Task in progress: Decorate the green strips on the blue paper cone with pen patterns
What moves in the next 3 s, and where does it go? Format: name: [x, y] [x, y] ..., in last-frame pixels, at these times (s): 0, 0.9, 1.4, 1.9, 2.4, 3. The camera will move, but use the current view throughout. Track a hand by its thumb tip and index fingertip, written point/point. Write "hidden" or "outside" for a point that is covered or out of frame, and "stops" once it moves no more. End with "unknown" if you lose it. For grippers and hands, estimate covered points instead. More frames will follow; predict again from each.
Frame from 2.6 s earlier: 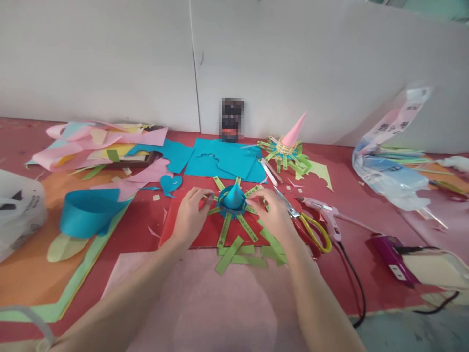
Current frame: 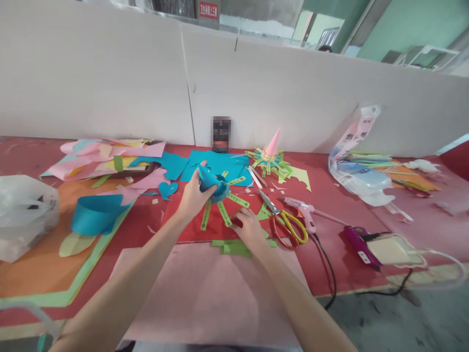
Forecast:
blue paper cone with green strips: [213, 186] [211, 197] stops
pink hot glue gun: [304, 211] [304, 208] [306, 209] [325, 189] [259, 196] [260, 197]
left hand: [217, 185]/[208, 165] [215, 199]/[207, 175] [213, 197]/[210, 181] [214, 197]/[213, 183] [203, 201]/[206, 200] [211, 209]/[213, 209]
right hand: [229, 222]/[229, 222] [303, 204]/[303, 209] [307, 210]/[310, 211] [325, 193]/[323, 198] [248, 205]/[263, 201] [250, 205]/[264, 202]

